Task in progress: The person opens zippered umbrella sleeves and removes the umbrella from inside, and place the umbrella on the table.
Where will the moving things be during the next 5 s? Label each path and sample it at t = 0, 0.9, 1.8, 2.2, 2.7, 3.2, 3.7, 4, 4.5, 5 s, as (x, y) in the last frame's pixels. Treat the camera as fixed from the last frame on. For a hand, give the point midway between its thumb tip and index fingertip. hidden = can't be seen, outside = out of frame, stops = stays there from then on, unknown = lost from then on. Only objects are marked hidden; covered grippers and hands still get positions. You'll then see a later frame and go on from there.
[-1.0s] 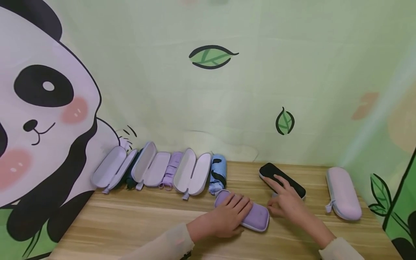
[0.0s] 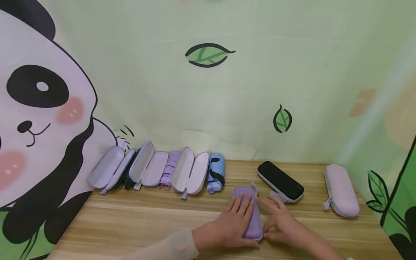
right hand: (257, 226) (251, 195) (253, 188) (255, 181) (256, 179) (257, 179) stops

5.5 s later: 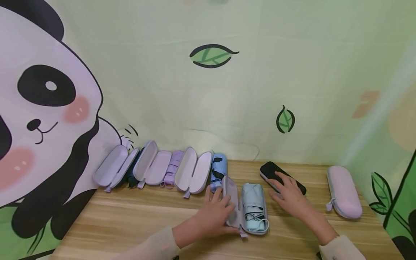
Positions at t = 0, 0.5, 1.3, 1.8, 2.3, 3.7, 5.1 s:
pale teal folded umbrella: (254, 207) (254, 207) (261, 208) (261, 209) (260, 209) (274, 218) (276, 216)
left hand: (233, 211) (233, 211) (237, 211) (237, 212) (237, 213) (230, 215) (268, 202)
right hand: (261, 182) (257, 184) (258, 189) (253, 192) (252, 193) (263, 198) (275, 179)

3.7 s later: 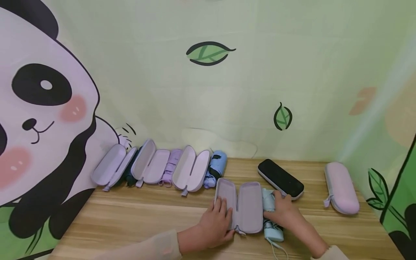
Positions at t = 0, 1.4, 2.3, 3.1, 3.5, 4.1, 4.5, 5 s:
purple zippered umbrella case: (239, 207) (238, 205) (233, 188) (235, 170) stops
pale teal folded umbrella: (272, 215) (274, 213) (264, 192) (258, 175) (258, 173) stops
left hand: (229, 212) (266, 200) (255, 183) (251, 167) (251, 164) (250, 163) (262, 162) (286, 191)
right hand: (261, 196) (273, 177) (276, 178) (275, 179) (276, 180) (277, 180) (283, 180) (292, 177)

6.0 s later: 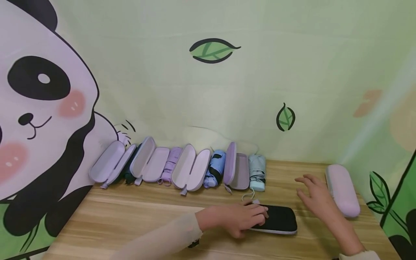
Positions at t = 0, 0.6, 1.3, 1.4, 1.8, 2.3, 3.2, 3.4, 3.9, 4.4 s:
black zippered umbrella case: (270, 219) (254, 226) (251, 221) (249, 220) (246, 216) (242, 211) (240, 203) stops
left hand: (247, 220) (250, 219) (265, 230) (263, 233) (249, 234) (241, 209) (240, 203) stops
right hand: (287, 180) (284, 182) (280, 184) (280, 184) (280, 185) (269, 198) (258, 211) stops

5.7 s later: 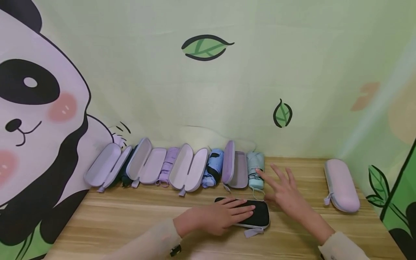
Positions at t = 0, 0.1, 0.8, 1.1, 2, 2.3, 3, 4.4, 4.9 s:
left hand: (238, 212) (237, 213) (236, 213) (247, 217) (243, 215) (243, 216) (242, 218) (231, 216) (239, 218)
right hand: (259, 194) (257, 195) (257, 212) (250, 222) (245, 224) (244, 224) (253, 205) (258, 212) (251, 240)

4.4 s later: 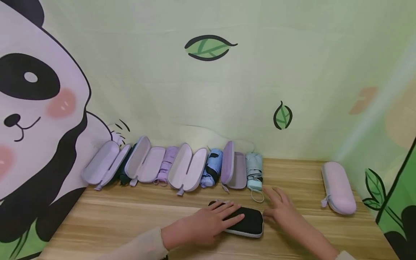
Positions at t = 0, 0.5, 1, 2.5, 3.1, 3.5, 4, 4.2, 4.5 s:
black zippered umbrella case: (236, 220) (238, 220) (235, 219) (235, 219) (236, 220) (241, 220) (244, 227) stops
left hand: (229, 216) (237, 218) (236, 220) (237, 221) (236, 220) (238, 225) (237, 225) (245, 224) (248, 226)
right hand: (256, 212) (249, 241) (244, 237) (244, 199) (249, 194) (253, 186) stops

